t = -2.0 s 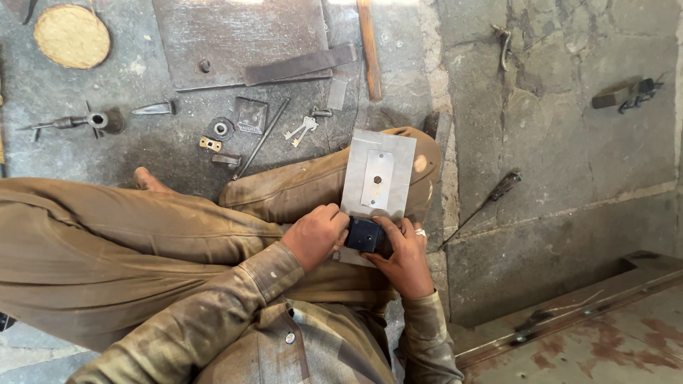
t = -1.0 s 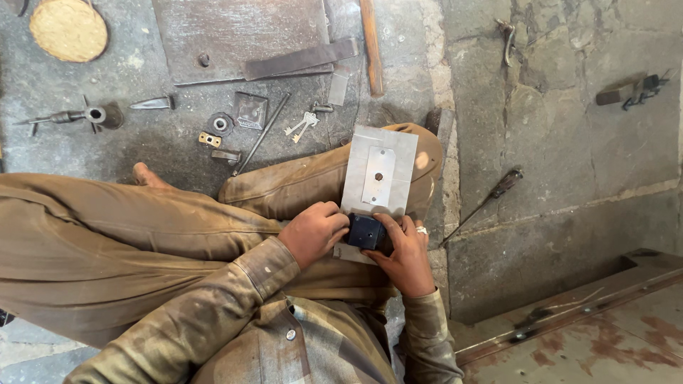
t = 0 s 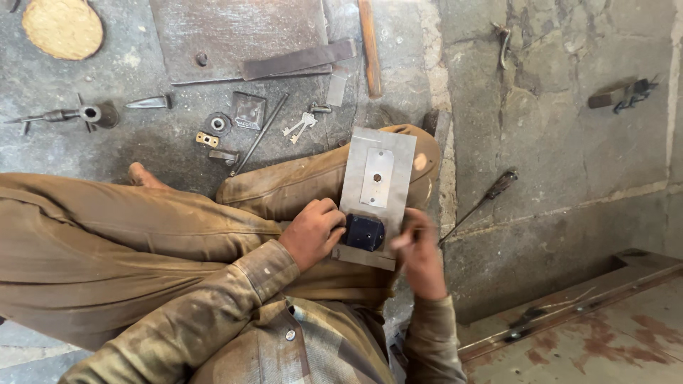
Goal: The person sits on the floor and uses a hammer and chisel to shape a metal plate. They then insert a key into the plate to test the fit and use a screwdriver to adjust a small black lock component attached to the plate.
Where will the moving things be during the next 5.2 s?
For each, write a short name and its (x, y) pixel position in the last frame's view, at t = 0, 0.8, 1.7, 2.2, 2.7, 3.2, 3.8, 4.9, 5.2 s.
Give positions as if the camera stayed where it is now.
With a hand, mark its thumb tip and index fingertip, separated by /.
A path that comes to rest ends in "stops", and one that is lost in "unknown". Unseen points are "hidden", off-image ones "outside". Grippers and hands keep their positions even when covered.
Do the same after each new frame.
metal plate with black lock: (376, 197) (376, 198) (382, 194) (384, 198) (386, 199) (396, 198) (394, 199) (399, 188) (396, 183)
yellow-handled screwdriver: hidden hidden hidden outside outside outside hidden (573, 187) (592, 254)
left hand: (341, 233)/(343, 223) (341, 233)/(347, 225) (366, 252)/(377, 217) (358, 237)/(360, 214) (356, 235)/(354, 227) (202, 159)/(209, 148) (313, 208)/(323, 198) (553, 200)/(578, 133) (578, 242)/(626, 172)
right hand: (390, 242)/(410, 212) (419, 248)/(416, 240) (388, 238)/(391, 234) (392, 241)/(396, 237) (391, 241)/(398, 239) (403, 243)/(408, 234) (420, 235)/(424, 230) (427, 227)/(419, 218) (417, 222)/(422, 214)

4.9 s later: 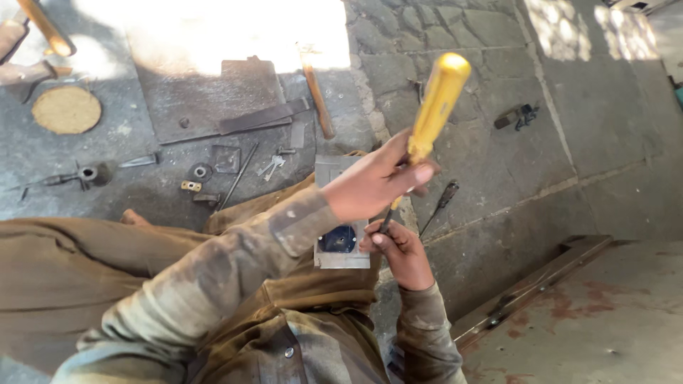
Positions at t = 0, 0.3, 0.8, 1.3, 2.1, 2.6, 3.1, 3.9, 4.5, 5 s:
metal plate with black lock: (344, 211) (342, 210) (341, 202) (340, 203) (340, 204) (337, 203) (336, 204) (338, 213) (337, 202) (330, 204)
yellow-handled screwdriver: (418, 151) (427, 178) (422, 190) (426, 206) (426, 207) (414, 223) (425, 230) (402, 218) (402, 202) (332, 175)
left hand: (429, 173)/(432, 130) (453, 195)/(456, 142) (447, 220)/(471, 168) (447, 235)/(481, 185) (459, 241)/(470, 201) (460, 245)/(475, 218) (456, 239)/(481, 243) (467, 222)/(478, 231) (450, 170)/(461, 201) (378, 178)/(388, 158)
right hand: (374, 236)/(366, 230) (367, 236)/(369, 229) (368, 233)/(373, 231) (388, 218)/(390, 194) (378, 219)/(377, 194) (423, 214)/(433, 213) (412, 214)/(414, 206) (366, 241)/(366, 230) (363, 236)/(365, 220) (365, 185)/(365, 175)

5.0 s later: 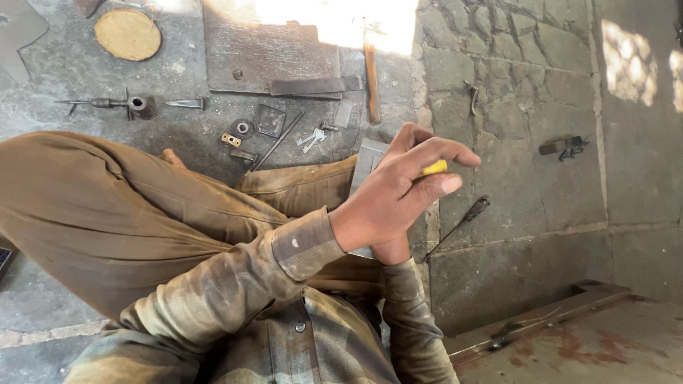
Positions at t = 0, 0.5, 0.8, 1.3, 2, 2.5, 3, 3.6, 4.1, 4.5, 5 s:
metal plate with black lock: (371, 194) (370, 192) (384, 194) (381, 200) (381, 198) (380, 200) (381, 202) (384, 207) (380, 201) (380, 198) (377, 194)
yellow-handled screwdriver: (427, 171) (416, 185) (378, 199) (378, 206) (373, 174) (360, 168) (349, 187) (364, 180) (373, 184) (372, 185) (376, 188)
left hand: (458, 184)/(469, 166) (447, 198)/(455, 182) (375, 199)/(393, 197) (409, 169)/(410, 203) (398, 134)/(410, 161) (385, 134)/(404, 142) (382, 141)/(401, 171) (384, 150)/(402, 181) (388, 156)/(406, 191) (387, 159)/(403, 195) (391, 165)/(406, 199)
right hand: (414, 185)/(415, 175) (407, 193)/(401, 177) (357, 211)/(357, 204) (358, 224)/(361, 216) (357, 219)/(360, 212) (357, 220)/(360, 215) (355, 221)/(362, 214) (362, 222)/(365, 218) (368, 221)/(367, 209) (363, 221)/(363, 206) (369, 208)/(366, 190)

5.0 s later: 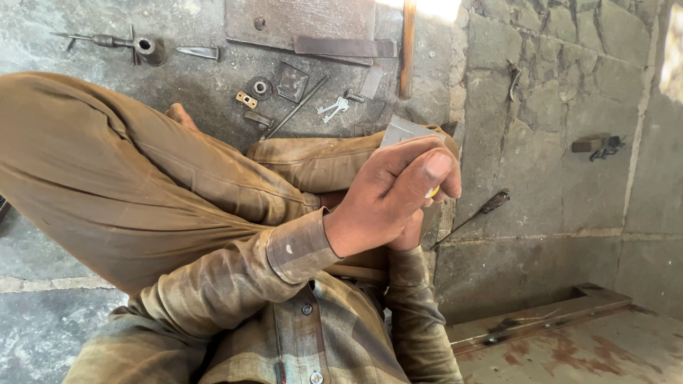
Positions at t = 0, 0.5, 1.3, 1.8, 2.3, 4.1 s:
metal plate with black lock: (397, 183) (400, 181) (398, 196) (382, 185) (385, 210) (400, 176)
yellow-handled screwdriver: (431, 193) (406, 188) (169, 34) (150, 134) stops
left hand: (440, 162)/(443, 201) (393, 177)/(418, 182) (295, 59)/(276, 64) (345, 176)/(346, 174) (363, 213)/(358, 185) (127, 77)/(127, 56)
right hand: (387, 197)/(386, 178) (372, 208)/(375, 205) (366, 243)/(378, 199) (388, 236)/(393, 210) (394, 253)/(393, 240) (264, 222)/(262, 203)

